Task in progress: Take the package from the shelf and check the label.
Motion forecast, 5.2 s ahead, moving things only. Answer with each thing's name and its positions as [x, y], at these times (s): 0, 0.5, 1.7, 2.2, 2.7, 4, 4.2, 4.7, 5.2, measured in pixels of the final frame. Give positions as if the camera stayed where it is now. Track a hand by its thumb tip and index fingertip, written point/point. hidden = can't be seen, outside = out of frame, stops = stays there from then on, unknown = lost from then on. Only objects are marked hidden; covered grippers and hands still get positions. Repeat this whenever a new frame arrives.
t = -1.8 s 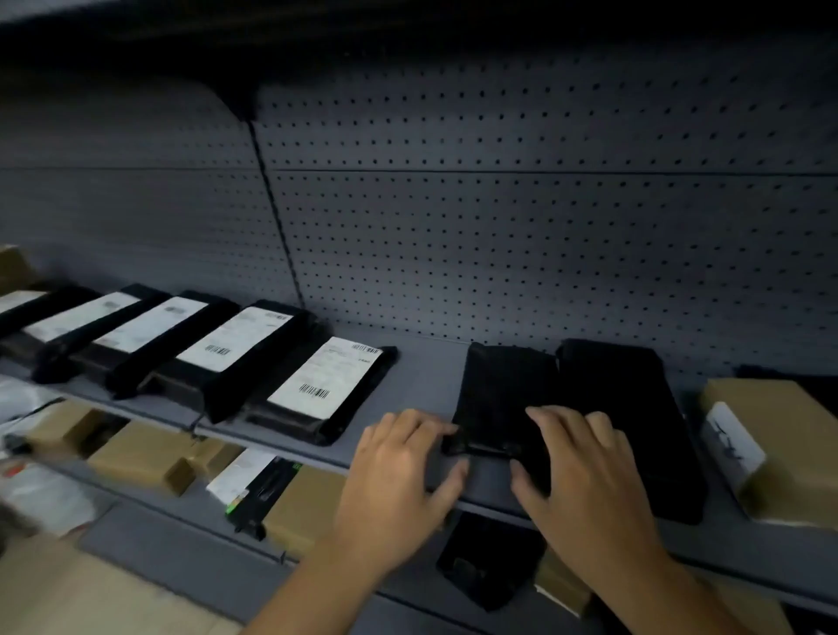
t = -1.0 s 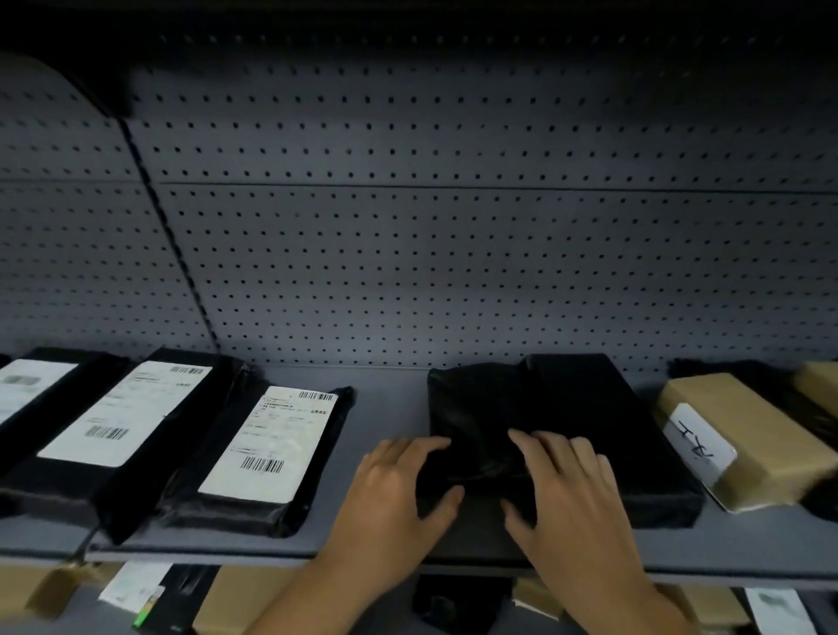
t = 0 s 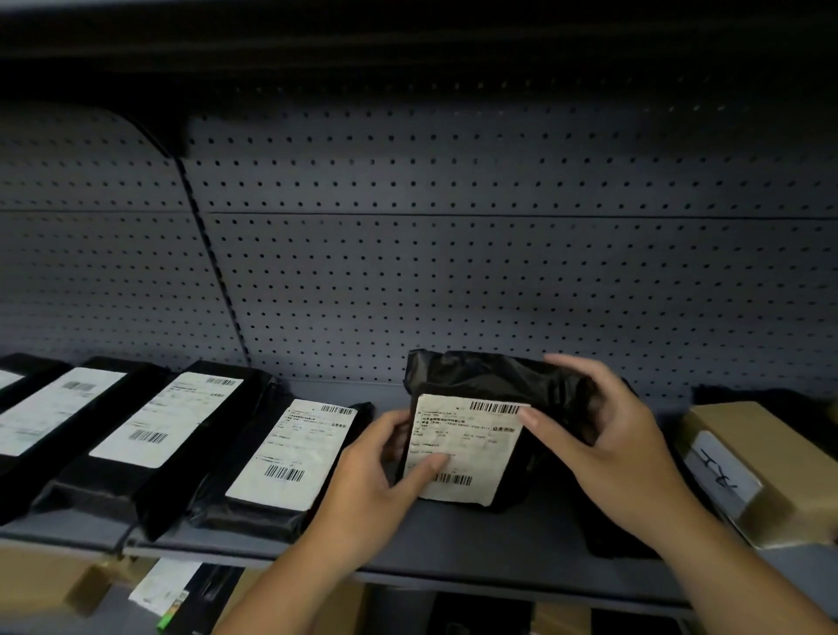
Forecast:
black plastic mailer with white label and loose side flap: [487, 429] [504, 409] [469, 461] [462, 466] stops
boxy black package with handwritten label: [613, 534] [613, 534] [613, 534] [613, 534] [613, 534] [666, 445] [670, 423] [700, 436] [711, 395]
left hand: [438, 460]/[427, 421] [445, 428]/[442, 410] [383, 434]/[380, 424] [422, 449]/[427, 435] [570, 489]/[564, 461] [617, 440]/[615, 448] [591, 436]/[566, 401] [602, 465]/[594, 410] [638, 423]/[592, 374]
right hand: [524, 418]/[540, 365] [525, 475]/[520, 429] [487, 482]/[490, 474] [496, 482]/[512, 462] [642, 504]/[660, 451] [667, 499]/[689, 422] [686, 476]/[701, 408] [754, 424]/[727, 379] [768, 507]/[746, 421]

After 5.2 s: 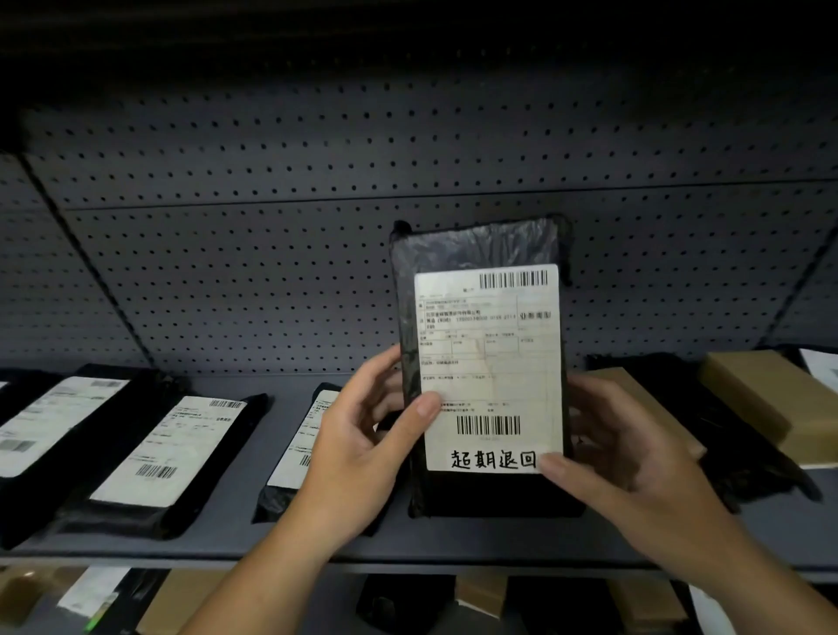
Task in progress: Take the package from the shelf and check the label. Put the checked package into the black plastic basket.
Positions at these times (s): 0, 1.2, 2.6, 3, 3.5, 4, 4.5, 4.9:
boxy black package with handwritten label: [484, 367] outside hidden hidden hidden outside outside hidden
left hand: [435, 398]/[418, 353] outside unknown
right hand: [549, 469]/[547, 388] outside unknown

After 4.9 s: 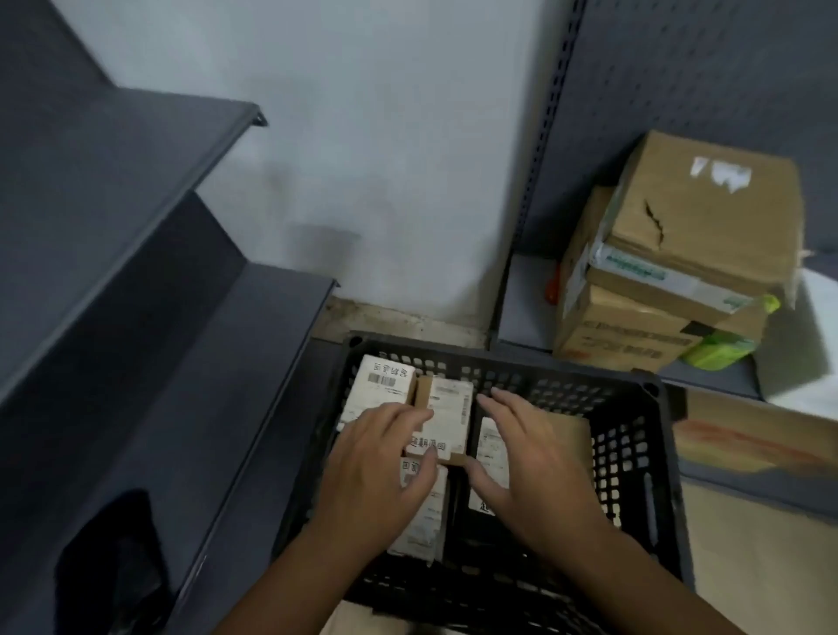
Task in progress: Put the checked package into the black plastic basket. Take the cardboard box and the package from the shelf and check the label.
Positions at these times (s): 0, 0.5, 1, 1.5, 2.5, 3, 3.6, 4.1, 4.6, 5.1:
left hand: [432, 452]/[431, 419] outside unknown
right hand: [462, 462]/[478, 398] outside unknown

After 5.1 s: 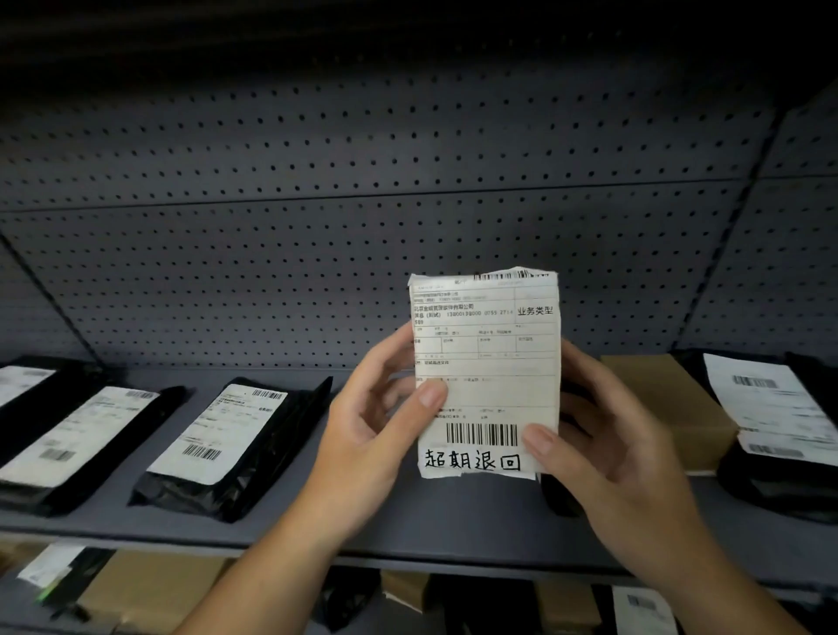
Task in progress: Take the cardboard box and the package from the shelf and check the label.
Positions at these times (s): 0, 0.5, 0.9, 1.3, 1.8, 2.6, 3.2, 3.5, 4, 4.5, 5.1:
small cardboard box with handwritten label: [484, 373] [567, 430] outside outside hidden hidden outside outside outside stops
left hand: [433, 389]/[424, 331] [494, 445]/[493, 414] [581, 601]/[588, 547] outside unknown
right hand: [528, 434]/[545, 344] [636, 511]/[633, 431] outside unknown

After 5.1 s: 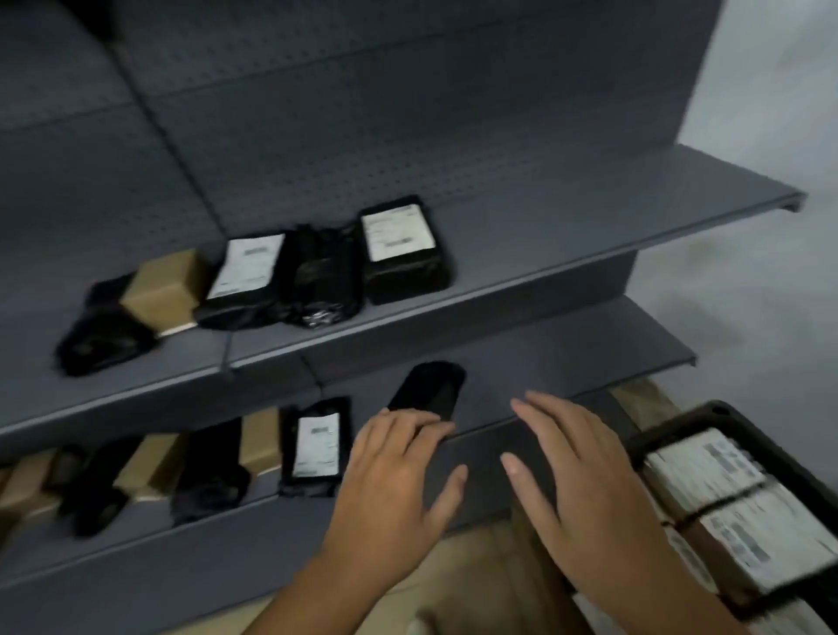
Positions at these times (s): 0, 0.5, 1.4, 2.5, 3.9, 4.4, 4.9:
wrinkled black package with handwritten label: [102, 334] [102, 334] [102, 334] [95, 327] [30, 281] [102, 290] [170, 331]
left hand: [466, 466]/[455, 431] [121, 586]/[125, 536] outside outside outside outside [35, 366]/[47, 332]
right hand: [512, 456]/[513, 408] [185, 545]/[187, 489] [38, 390]/[59, 356] [64, 351]/[31, 310] outside [44, 313]/[75, 281] [95, 382]/[129, 346]

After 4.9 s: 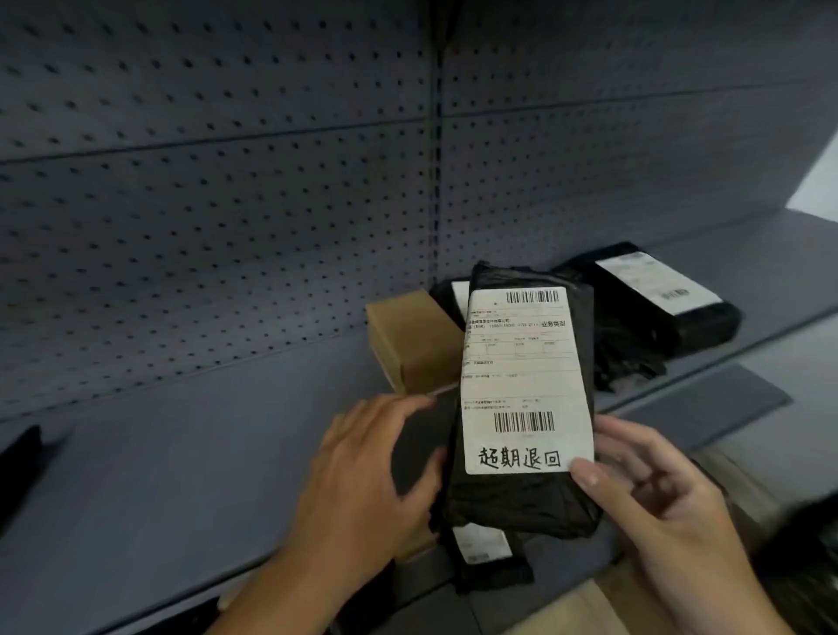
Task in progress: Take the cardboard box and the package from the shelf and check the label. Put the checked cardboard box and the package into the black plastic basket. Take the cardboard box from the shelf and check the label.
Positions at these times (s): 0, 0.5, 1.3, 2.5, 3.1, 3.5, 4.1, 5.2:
wrinkled black package with handwritten label: [524, 399] outside outside outside outside outside outside hidden
left hand: [441, 454]/[434, 404] [701, 616]/[705, 564] outside outside outside outside outside outside
right hand: [585, 484]/[583, 428] outside outside outside outside outside outside outside

